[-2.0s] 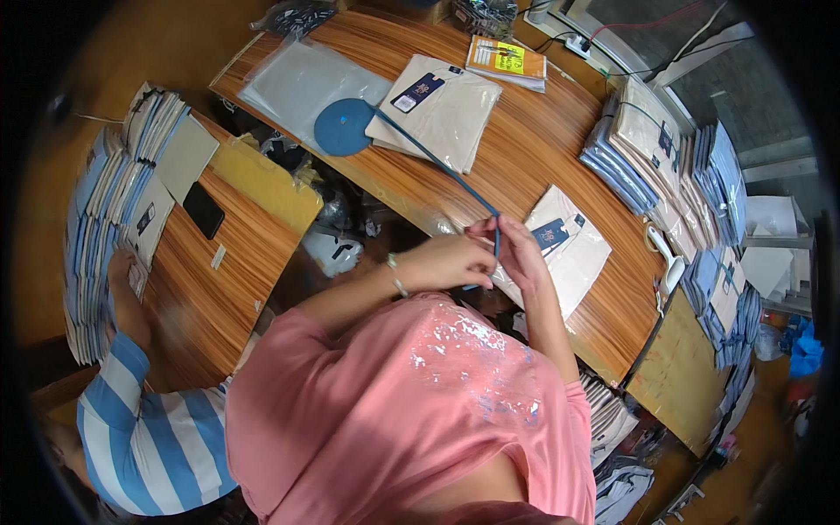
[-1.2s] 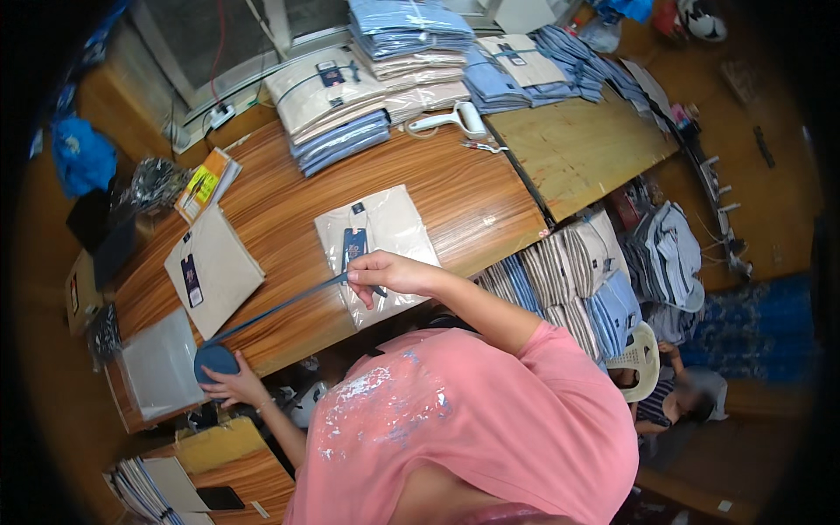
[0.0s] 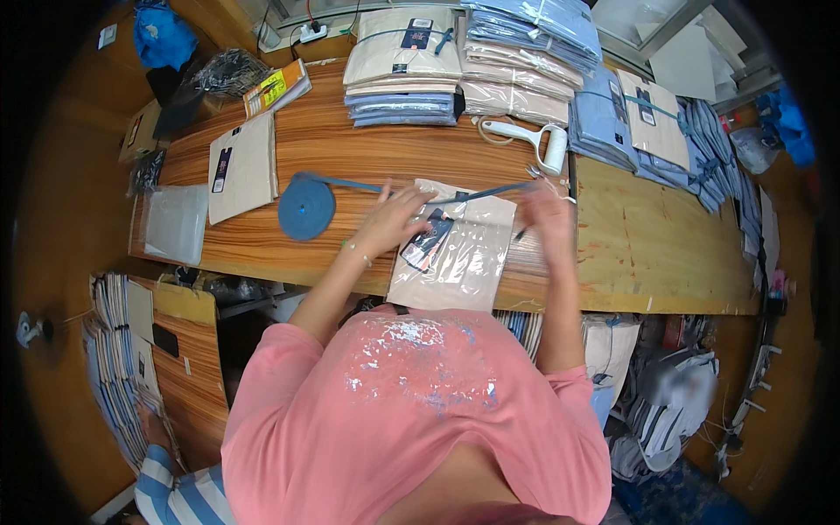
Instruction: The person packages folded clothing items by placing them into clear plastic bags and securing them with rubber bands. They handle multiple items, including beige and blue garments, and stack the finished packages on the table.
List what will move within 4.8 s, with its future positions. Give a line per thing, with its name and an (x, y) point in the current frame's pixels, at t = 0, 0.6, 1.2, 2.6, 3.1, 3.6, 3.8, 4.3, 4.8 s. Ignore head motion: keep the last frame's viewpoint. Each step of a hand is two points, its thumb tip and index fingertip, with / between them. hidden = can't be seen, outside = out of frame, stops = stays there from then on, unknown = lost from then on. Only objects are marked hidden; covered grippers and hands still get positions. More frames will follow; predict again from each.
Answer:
small thread snips: (551, 186) (551, 186) (551, 186) (365, 221) (345, 211) (340, 211) (345, 214) (494, 159) (496, 157)
left hand: (426, 222)/(426, 196) (365, 207)/(362, 206) (356, 194)/(350, 190) (339, 186)/(375, 172) (328, 198)/(370, 180) (322, 201)/(366, 178) (328, 206)/(371, 179) (389, 200)/(392, 184) (383, 185)/(369, 186)
right hand: (532, 195)/(524, 195) (535, 272)/(534, 272) (541, 252)/(543, 252) (363, 197)/(356, 208) (345, 186)/(340, 199) (338, 190)/(336, 203) (342, 191)/(340, 203) (498, 154)/(501, 143) (545, 254)/(549, 254)

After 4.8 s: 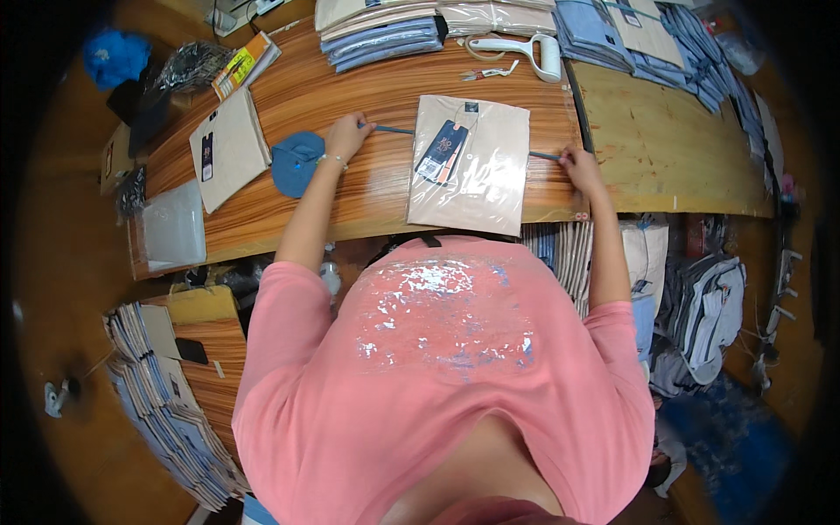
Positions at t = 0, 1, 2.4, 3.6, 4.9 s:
cut length of blue ribbon: (396, 130) (387, 139) (474, 155) (499, 156) (501, 142)
left hand: (377, 126)/(362, 132) (338, 113)/(344, 105) (478, 158)/(472, 163) (490, 168)/(492, 167) (492, 142)/(491, 136)
right hand: (560, 160)/(564, 161) (576, 149)/(578, 147) (489, 159)/(489, 148) (501, 159)/(501, 154) (492, 149)/(490, 143)

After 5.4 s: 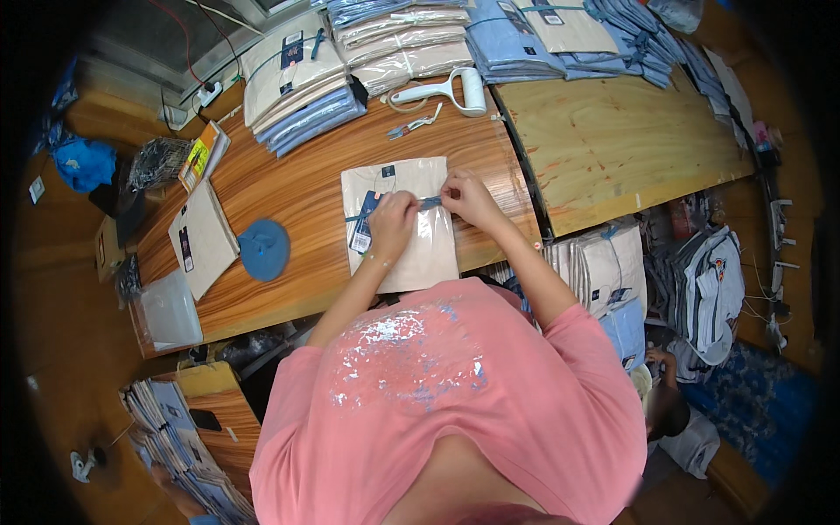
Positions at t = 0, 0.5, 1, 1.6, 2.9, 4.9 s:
bagged beige shirt pack: (399, 224) (437, 184) outside (569, 21) stops
cut length of blue ribbon: (429, 202) (467, 208) (611, 17) (527, 9) hidden hidden
ribbon-tied beige shirt bundle: (294, 70) (294, 70) (294, 70) (294, 70) (558, 5) (524, 2)
blue shirt bundle with thin dark tie: (308, 115) (308, 115) (308, 115) (308, 115) (308, 115) (390, 215)
blue shirt bundle with wide black tie: (319, 131) (319, 131) (319, 131) (319, 131) (319, 131) (292, 204)
left hand: (420, 206)/(415, 202) (386, 171)/(380, 145) (453, 215)/(463, 195) (235, 124)/(235, 126) (548, 77)/(503, 16) (278, 226)/(290, 200)
right hand: (443, 200)/(446, 199) (492, 181)/(491, 165) (633, 35)/(616, 19) (405, 66)/(404, 59) (608, 28)/(610, 23) (432, 259)/(450, 243)

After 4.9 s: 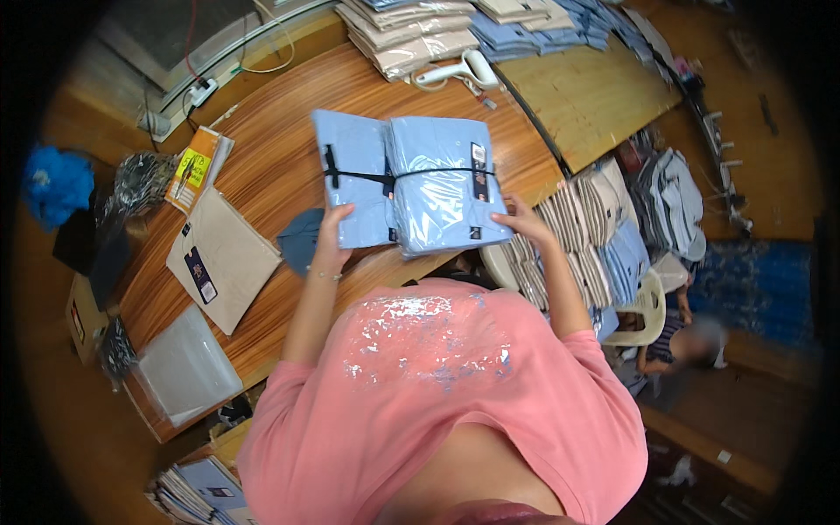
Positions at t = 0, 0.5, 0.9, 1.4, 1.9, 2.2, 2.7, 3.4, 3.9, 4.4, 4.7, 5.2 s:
blue shirt bundle with thin dark tie: (446, 181) (474, 216) (505, 204) (617, 121) (604, 130) (597, 135) (584, 144) (621, 115) (635, 104) (638, 90) (641, 85) (654, 102)
blue shirt bundle with wide black tie: (357, 179) (366, 194) (360, 185) (456, 130) (592, 126) (603, 129) (609, 128) (636, 119) (660, 94) (664, 83) (665, 82) (669, 88)
left hand: (352, 201)/(347, 178) (334, 220)/(329, 188) (318, 214)/(321, 187) (393, 160)/(401, 139) (560, 102)/(557, 104) (569, 102)/(552, 82) (553, 103)/(540, 97) (591, 112)/(577, 100) (595, 126)/(592, 105) (596, 127)/(593, 107) stops
right hand: (491, 214)/(496, 200) (514, 217)/(501, 216) (545, 231)/(526, 221) (636, 147)/(620, 137) (590, 152)/(582, 151) (612, 158)/(591, 152) (607, 155)/(599, 166) (613, 151)/(622, 154) (661, 116)/(660, 118) (641, 102)/(650, 87) (652, 99)/(658, 87) (633, 89)/(636, 85)

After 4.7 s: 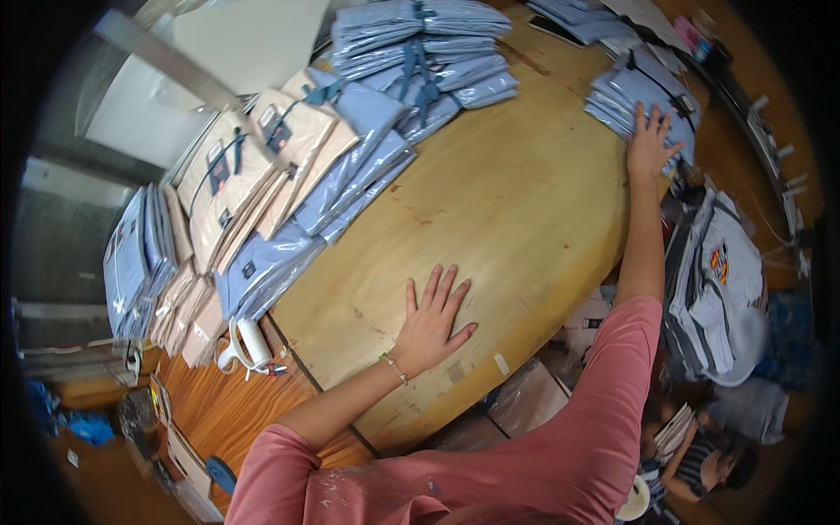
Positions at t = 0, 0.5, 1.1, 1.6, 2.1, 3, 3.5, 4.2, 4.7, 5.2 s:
blue ribbon roll: (222, 475) (222, 475) (222, 475) (227, 479) (238, 400) (181, 432) stops
blue shirt bundle with thin dark tie: (612, 115) (649, 131) (637, 182) hidden hidden hidden hidden hidden hidden hidden
bagged beige shirt with navy tag: (191, 465) (191, 465) (191, 465) (201, 454) (210, 456) (325, 418) (331, 470) (263, 451) (244, 462) (244, 462)
stack of bagged beige shirts: hidden hidden (188, 486) (197, 464) (203, 469) (248, 467) (250, 462) (251, 476) hidden hidden
left hand: (473, 326)/(467, 282) (488, 317)/(480, 276) (380, 410)/(401, 378) (180, 467)/(183, 472) (196, 471)/(194, 465) (233, 454)/(231, 441) (231, 443)/(227, 427) (231, 453)/(231, 433) (232, 455)/(217, 441) (245, 454)/(231, 438)
right hand: (641, 136)/(643, 105) (605, 123)/(610, 110) (514, 246)/(529, 223) (237, 497)/(219, 487) (237, 421)/(221, 402) (333, 438)/(343, 419) (295, 483)/(304, 459) (266, 445)/(270, 433) (235, 454)/(223, 440) (243, 452)/(232, 438)

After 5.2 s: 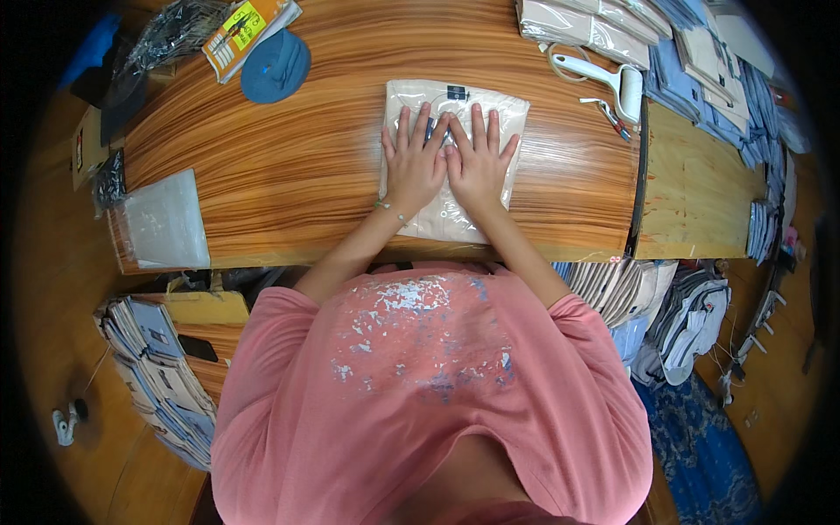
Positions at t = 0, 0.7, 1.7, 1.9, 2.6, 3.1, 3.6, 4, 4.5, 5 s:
blue ribbon roll: (274, 67) (274, 67) (264, 82) (234, 139) (237, 162) stops
small thread snips: (610, 117) (610, 117) (610, 117) (610, 117) (610, 117) (600, 118) (614, 155) (508, 161) (295, 209) (286, 209)
left hand: (442, 151)/(446, 118) (445, 145)/(442, 110) (298, 91)/(288, 77) (305, 117)/(281, 99) (349, 94)/(339, 99) (316, 153)/(301, 154) (254, 153)/(252, 145) (266, 171)/(263, 160) (266, 182)/(256, 174) (261, 192)/(247, 186)
right hand: (450, 148)/(452, 119) (451, 141)/(454, 114) (532, 123)/(521, 111) (539, 140)/(532, 121) (540, 136)/(548, 137) (589, 128)/(601, 122) (610, 162)/(622, 147) (491, 150)/(486, 119) (290, 178)/(282, 194) (277, 177)/(278, 191)

